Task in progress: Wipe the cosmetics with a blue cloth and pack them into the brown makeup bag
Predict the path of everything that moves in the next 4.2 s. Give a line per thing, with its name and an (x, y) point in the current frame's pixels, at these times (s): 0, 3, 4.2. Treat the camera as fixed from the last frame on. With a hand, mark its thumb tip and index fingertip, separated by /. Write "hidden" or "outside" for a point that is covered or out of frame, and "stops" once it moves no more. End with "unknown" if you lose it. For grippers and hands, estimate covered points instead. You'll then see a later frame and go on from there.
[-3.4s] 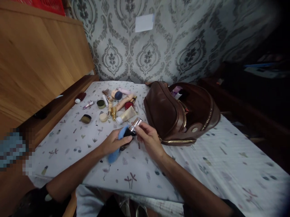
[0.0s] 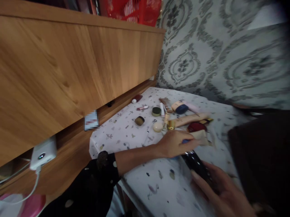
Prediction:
blue cloth: (184, 145) (201, 160) (259, 209)
dark bottle with silver cap: (198, 168) (220, 164) hidden
left hand: (203, 142)/(189, 150) (233, 177)/(220, 159) outside
right hand: (188, 172)/(194, 162) (212, 166)/(212, 159) unknown

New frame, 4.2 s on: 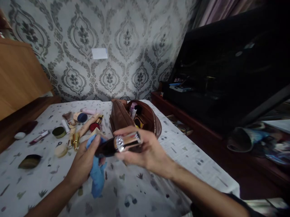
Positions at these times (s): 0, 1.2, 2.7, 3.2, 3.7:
blue cloth: (97, 172) (141, 162) (125, 167) (139, 163) (137, 167)
dark bottle with silver cap: (119, 144) (147, 124) stops
left hand: (104, 133)/(110, 135) (134, 161)/(143, 145) (135, 163)/(143, 158) (133, 160)/(141, 144) (133, 160)/(142, 150)
right hand: (115, 155)/(114, 136) (149, 123)/(148, 118) (144, 123)/(145, 119) unknown

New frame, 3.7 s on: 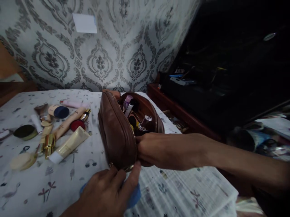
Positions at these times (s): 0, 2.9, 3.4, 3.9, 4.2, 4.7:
blue cloth: (129, 196) (130, 193) (93, 175) (63, 168) (67, 159) (11, 142)
left hand: (124, 182)/(138, 165) (124, 199)/(135, 168) (89, 182)/(94, 170) (66, 157)/(69, 157) (68, 161)/(71, 156) (9, 144)/(17, 136)

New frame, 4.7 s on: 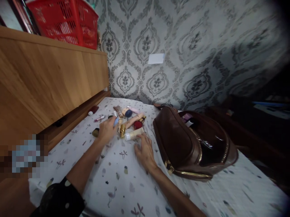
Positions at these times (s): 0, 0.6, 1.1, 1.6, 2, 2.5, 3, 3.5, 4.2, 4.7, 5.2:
blue cloth: (115, 122) (97, 132) (101, 130) (97, 130) (94, 130) (93, 128) (93, 125) (96, 125) (133, 153) (130, 142) (112, 149)
cream tube with white cap: (135, 134) (135, 134) (127, 134) (127, 134) (127, 134) (127, 134) (127, 134) (127, 134) (127, 134) (127, 134) (130, 133)
dark red bottle with white cap: (93, 110) (93, 110) (93, 110) (93, 110) (93, 110) (94, 110) (96, 110) (103, 111) (135, 157) (132, 153) (130, 149)
dark round compact: (96, 132) (100, 130) (103, 128) stops
left hand: (116, 123)/(116, 120) (102, 125)/(97, 126) (103, 120)/(102, 121) unknown
right hand: (137, 145)/(136, 136) (138, 146)/(136, 137) (134, 150)/(130, 139) (133, 150)/(127, 146) (132, 150)/(127, 148) (133, 151)/(128, 150) (133, 151)/(128, 150) (133, 151)/(128, 146) (130, 154)/(127, 146) (136, 151)/(133, 149) (146, 146)/(139, 143)

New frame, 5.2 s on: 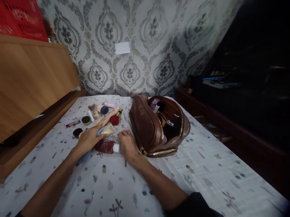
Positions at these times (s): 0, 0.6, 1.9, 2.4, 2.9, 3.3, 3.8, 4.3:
blue cloth: (87, 152) (92, 143) (89, 158) (103, 149) (95, 156) (99, 158) (102, 159) (102, 156)
cream tube with white cap: (107, 130) (107, 127) (100, 154) (115, 131) (115, 140) (116, 143) (115, 141) (112, 143)
dark red bottle with white cap: (107, 146) (105, 143) (109, 138) stops
left hand: (104, 133)/(102, 127) (104, 131)/(100, 126) (97, 127)/(97, 135) (109, 138)/(104, 127) (99, 149)/(103, 139) (101, 151)/(104, 141) (98, 143)/(100, 142) (98, 142)/(102, 137)
right hand: (122, 138)/(115, 137) (109, 143)/(105, 138) (94, 156)/(101, 152) (110, 132)/(112, 127) (120, 137)/(118, 139) (117, 139)/(116, 143) (114, 142)/(114, 138) (115, 143)/(114, 139)

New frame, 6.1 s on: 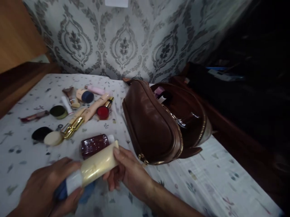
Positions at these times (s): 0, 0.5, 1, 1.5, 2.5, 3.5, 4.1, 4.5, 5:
blue cloth: (75, 193) (70, 190) (65, 192) (82, 199) (78, 179) (69, 216) (86, 188) (79, 207) (79, 188)
cream tube with white cap: (94, 168) (97, 162) (93, 163) (105, 154) (95, 173) (88, 202) (105, 164) (109, 156) (108, 166)
left hand: (59, 191)/(66, 172) (81, 172)/(80, 162) (79, 176)/(77, 160) (103, 176)/(92, 170) (79, 140)/(78, 151) (99, 160)/(103, 160) (111, 177)/(108, 137) (108, 170)/(113, 148) (100, 157)/(97, 141)
right hand: (114, 147)/(107, 157) (104, 161)/(111, 164) (105, 161)/(107, 155) (107, 167)/(97, 150) (104, 179)/(97, 168) (95, 191)/(93, 171) (109, 169)/(111, 157) (110, 164)/(110, 147) (103, 171)/(103, 155)

